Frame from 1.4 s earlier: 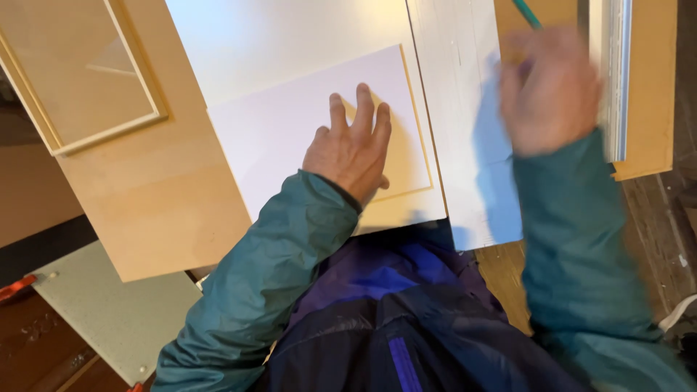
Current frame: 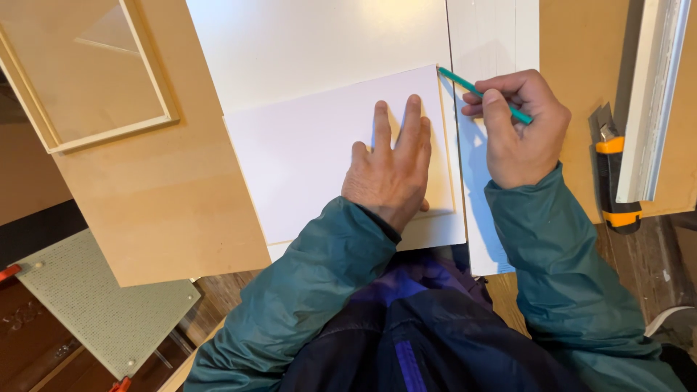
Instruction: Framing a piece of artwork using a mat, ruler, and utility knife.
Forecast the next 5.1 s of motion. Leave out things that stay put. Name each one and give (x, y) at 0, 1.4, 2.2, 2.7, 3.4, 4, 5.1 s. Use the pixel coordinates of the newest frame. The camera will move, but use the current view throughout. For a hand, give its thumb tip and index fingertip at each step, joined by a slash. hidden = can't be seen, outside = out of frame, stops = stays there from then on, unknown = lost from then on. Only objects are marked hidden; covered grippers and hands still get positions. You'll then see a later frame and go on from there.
green pencil: (486, 96) (541, 88) stops
white mat board: (332, 156) (339, 154) (307, 62) (279, 7) stops
cityscape painting with tan back: (448, 147) (448, 147) (448, 147) (448, 147) (350, 163) (329, 179) (360, 172)
left hand: (418, 190)/(421, 119) (274, 219)/(232, 194) (204, 143)/(179, 112) (206, 166)/(197, 151) (239, 201)/(235, 183) (198, 228)/(194, 226) (262, 197)/(260, 186)
right hand: (496, 89)/(485, 87) (457, 193)/(462, 168) (457, 64)/(466, 41) (482, 85)/(473, 67) (479, 134)/(471, 119) (491, 144)/(496, 134) (481, 145)/(482, 132)

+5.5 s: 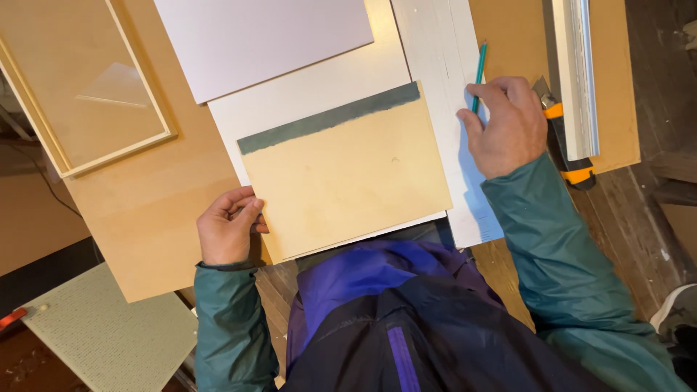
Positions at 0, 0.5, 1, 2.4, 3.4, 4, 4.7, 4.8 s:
green pencil: (478, 84) (478, 84) (478, 84) (478, 84) (478, 84) (478, 84) (478, 84) (491, 91)
cityscape painting with tan back: (344, 172) (333, 167) (386, 137) (470, 92) (460, 97) (355, 99) (354, 163) (353, 164)
left hand: (256, 200)/(253, 189) (250, 205)/(249, 189) (363, 278)/(379, 272) (368, 215)/(373, 188) (415, 257)/(422, 246) (273, 194)/(259, 184) (280, 218)/(267, 198) (274, 219)/(260, 198)
right hand: (462, 117)/(472, 88) (431, 138)/(437, 122) (533, 71)/(523, 37) (580, 74)/(543, 51) (581, 82)/(529, 44) (474, 113)/(491, 64) (479, 134)/(485, 107) (482, 135)/(487, 108)

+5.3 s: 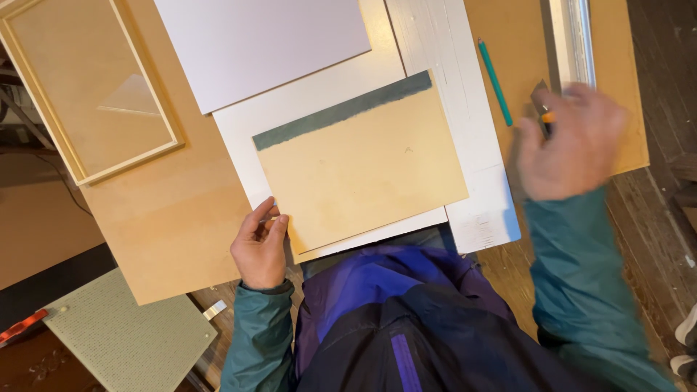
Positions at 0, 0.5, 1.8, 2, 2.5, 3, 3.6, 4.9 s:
cityscape painting with tan back: (360, 162) (364, 164) (364, 164) (364, 164) (364, 164) (366, 153) (384, 143) (382, 163)
long metal ruler: (573, 44) (573, 44) (593, 84) (472, 118) (500, 135) (563, 82) (562, 60) (504, 101)
left hand: (284, 219)/(271, 200) (282, 222)/(270, 205) (297, 206)/(287, 189) (375, 175)/(364, 140) (374, 166)/(356, 123) (292, 205)/(265, 185) (311, 195)/(276, 172) (439, 107)/(442, 53)
right hand: (527, 124)/(545, 103) (595, 126)/(623, 107) (576, 161)/(588, 150) (494, 222)/(500, 209) (515, 258)/(525, 244) (540, 171)/(546, 171) (536, 150)/(539, 148) (493, 206)/(506, 191)

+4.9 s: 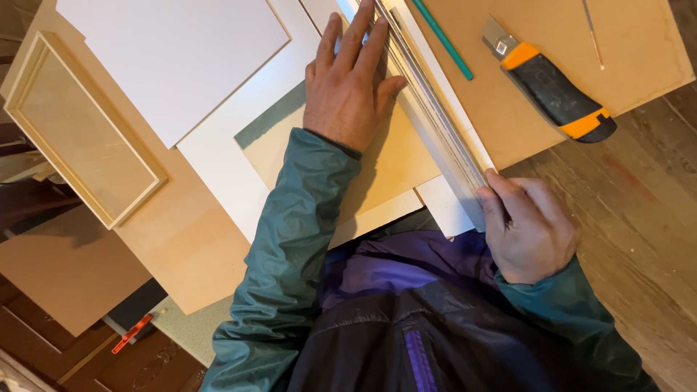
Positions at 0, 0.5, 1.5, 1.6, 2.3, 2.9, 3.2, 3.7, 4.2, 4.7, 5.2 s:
long metal ruler: (419, 100) (422, 100) (419, 100) (419, 100) (413, 95) stops
left hand: (401, 82)/(381, 20) (402, 78)/(378, 19) (405, 76)/(376, 12) (406, 75)/(376, 12) (407, 72)/(374, 8) (401, 67)/(371, 2) (401, 64)/(383, 2) (407, 67)/(391, 5) stops
right hand: (479, 192)/(491, 172) (479, 188)/(491, 171) (474, 189)/(483, 172) (475, 188)/(483, 172) (475, 189)/(482, 169) (481, 199)/(493, 184) (487, 201)/(500, 186) (487, 203)/(500, 191) stops

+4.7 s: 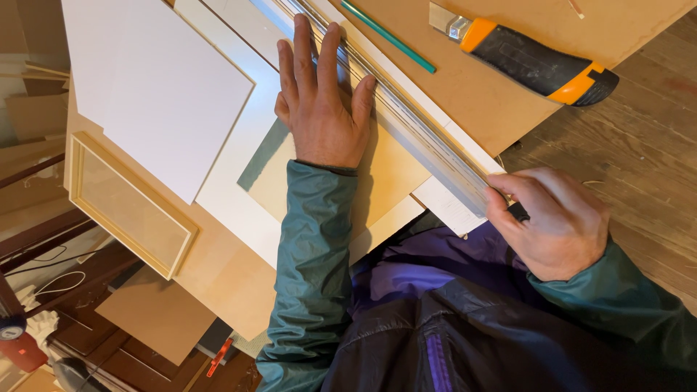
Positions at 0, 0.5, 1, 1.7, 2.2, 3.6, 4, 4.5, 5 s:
orange and black utility knife: (523, 58) (523, 58) (523, 58) (523, 58) (523, 58) (523, 58) (483, 60) (373, 77) (364, 87)
left hand: (372, 77)/(333, 30) (374, 79)/(337, 29) (375, 78)/(320, 32) (375, 79)/(322, 32) (375, 81)/(322, 34) (406, 118)/(357, 74) (428, 147)/(346, 86) (425, 150)/(348, 90) (425, 148)/(339, 79)
right hand: (490, 191)/(498, 178) (490, 191)/(498, 179) (491, 190)/(499, 178) (494, 191)/(500, 180) (493, 191)/(499, 181) (488, 191)/(493, 178) (503, 101)/(510, 67) (384, 102)/(365, 61) (373, 110)/(350, 72)

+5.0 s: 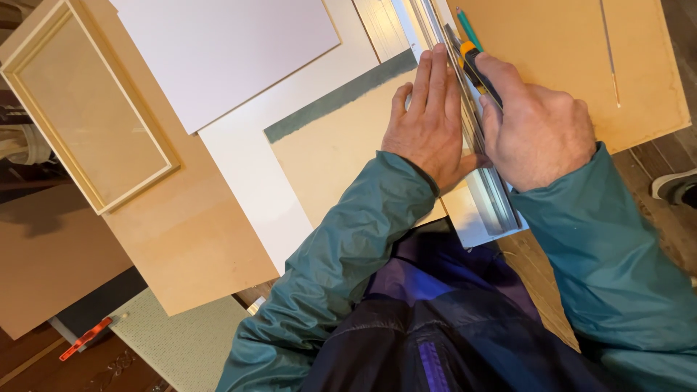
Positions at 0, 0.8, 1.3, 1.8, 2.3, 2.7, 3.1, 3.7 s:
long metal ruler: (457, 103) (457, 103) (457, 103) (457, 103) (457, 103) (457, 103) (457, 103) (528, 69)
orange and black utility knife: (482, 78) (533, 182) (549, 216) (551, 223) (548, 225) (621, 177) (594, 107) (594, 107)
left hand: (489, 160)/(445, 65) (492, 161)/(442, 64) (492, 160)/(442, 63) (491, 161)/(441, 61) (493, 158)/(440, 63) (494, 158)/(444, 65) (471, 165)/(418, 83) (344, 226)/(302, 180)
right hand: (481, 103)/(483, 58) (529, 204)/(537, 162) (551, 243)/(554, 197) (555, 251)/(559, 208) (550, 251)/(556, 212) (611, 202)/(647, 162) (495, 202)/(535, 166) (564, 151)/(594, 148)

